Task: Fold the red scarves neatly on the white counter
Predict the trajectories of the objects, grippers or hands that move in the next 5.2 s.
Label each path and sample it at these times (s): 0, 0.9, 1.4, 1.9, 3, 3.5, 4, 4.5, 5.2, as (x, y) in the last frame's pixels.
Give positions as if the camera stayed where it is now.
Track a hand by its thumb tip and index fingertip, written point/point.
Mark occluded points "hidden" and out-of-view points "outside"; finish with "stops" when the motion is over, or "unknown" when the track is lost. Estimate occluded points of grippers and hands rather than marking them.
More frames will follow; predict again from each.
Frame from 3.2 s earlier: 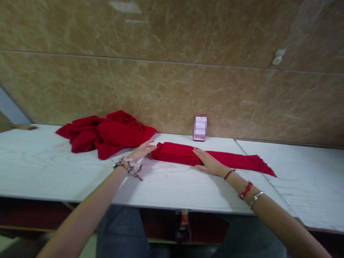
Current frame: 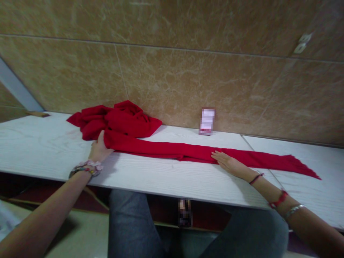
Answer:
left hand: (117, 145)/(102, 131) (111, 152)/(122, 147) (114, 155)/(122, 148) (128, 153)/(135, 148) (172, 157)/(176, 151) (184, 160)/(188, 153) (215, 158)/(218, 150) (219, 168)/(223, 159) (219, 163)/(222, 157)
right hand: (219, 163)/(210, 157) (213, 161)/(204, 156) (214, 162)/(205, 156) (209, 166)/(201, 160) (201, 159)/(197, 150) (244, 159)/(236, 153) (244, 157)/(237, 150) (282, 158)/(275, 151) (296, 158)/(289, 155)

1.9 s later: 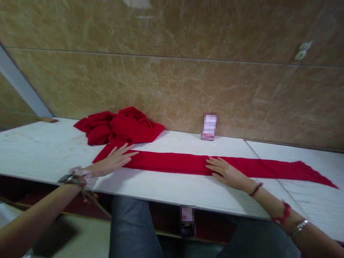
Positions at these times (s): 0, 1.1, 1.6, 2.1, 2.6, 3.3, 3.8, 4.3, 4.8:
left hand: (131, 158)/(138, 154) (174, 163)/(179, 157) (186, 166)/(191, 159) (219, 164)/(222, 156) (223, 175)/(226, 165) (222, 170)/(225, 164) (222, 170)/(223, 162) (215, 157)/(216, 157) (213, 155)/(215, 156)
right hand: (213, 173)/(204, 167) (204, 165)/(200, 155) (248, 165)/(239, 159) (248, 163)/(240, 156) (289, 164)/(281, 157) (304, 165)/(296, 162) (288, 159)/(279, 155) (283, 160)/(278, 160) (284, 157)/(280, 158)

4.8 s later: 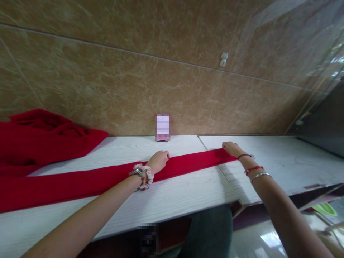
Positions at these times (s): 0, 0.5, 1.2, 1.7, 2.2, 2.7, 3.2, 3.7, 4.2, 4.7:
left hand: (167, 159)/(169, 160) (167, 158)/(171, 157) (171, 172)/(175, 164) (171, 172)/(175, 164) (171, 172)/(175, 164) (182, 168)/(186, 161) (186, 169)/(188, 161) (148, 152)/(147, 144) (137, 152)/(136, 147) (132, 156)/(133, 151)
right hand: (225, 147)/(223, 149) (222, 148)/(217, 145) (223, 153)/(218, 151) (229, 150)/(228, 151) (229, 146)/(226, 147) (199, 159)/(195, 152) unknown

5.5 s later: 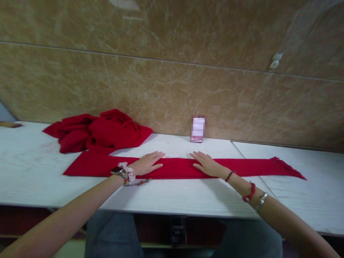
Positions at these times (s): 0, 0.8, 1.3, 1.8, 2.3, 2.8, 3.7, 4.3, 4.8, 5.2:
left hand: (162, 165)/(165, 156) (150, 177)/(158, 168) (140, 172)/(158, 165) (143, 178)/(157, 171) (149, 177)/(158, 170) (168, 176)/(174, 166) (183, 170)/(179, 160) (212, 169)/(213, 160) (217, 177)/(219, 167) (216, 174)/(221, 170)
right hand: (194, 163)/(190, 154) (185, 175)/(178, 173) (189, 174)/(179, 170) (189, 177)/(178, 174) (188, 182)/(177, 177) (195, 183)/(189, 170) (245, 169)/(239, 166) (261, 167)/(254, 160) (269, 170)/(259, 164) unknown

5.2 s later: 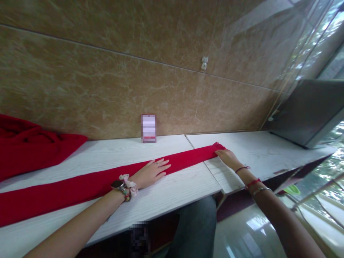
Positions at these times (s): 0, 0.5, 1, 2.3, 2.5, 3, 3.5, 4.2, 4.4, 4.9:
long red fringed scarf: (132, 176) (132, 176) (132, 176) (137, 174) (136, 175) (136, 175) (136, 175) (124, 181) (122, 183) (114, 185)
left hand: (166, 173)/(172, 167) (164, 174)/(173, 169) (164, 175)/(173, 168) (174, 171)/(177, 162) (158, 166)/(162, 157) (88, 189)/(98, 176) (56, 200)/(72, 185) outside outside outside

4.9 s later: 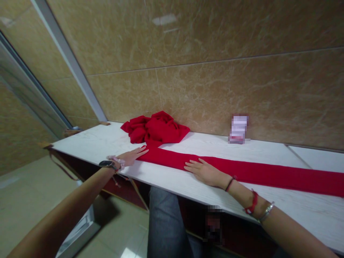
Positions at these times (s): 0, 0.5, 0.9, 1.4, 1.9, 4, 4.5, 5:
long red fringed scarf: (208, 166) (214, 165) (214, 165) (214, 165) (214, 165) (216, 164) (219, 166) (219, 160)
left hand: (132, 157)/(147, 152) (163, 161)/(167, 154) (177, 155)/(181, 150) (185, 160)/(190, 154) (201, 163)/(204, 156) unknown
right hand: (193, 175)/(183, 169) (200, 170)/(189, 167) (196, 174)/(190, 163) (256, 177)/(245, 171) (243, 172)/(234, 162) (242, 171)/(240, 163) (276, 174)/(271, 168) (299, 163)/(287, 157)

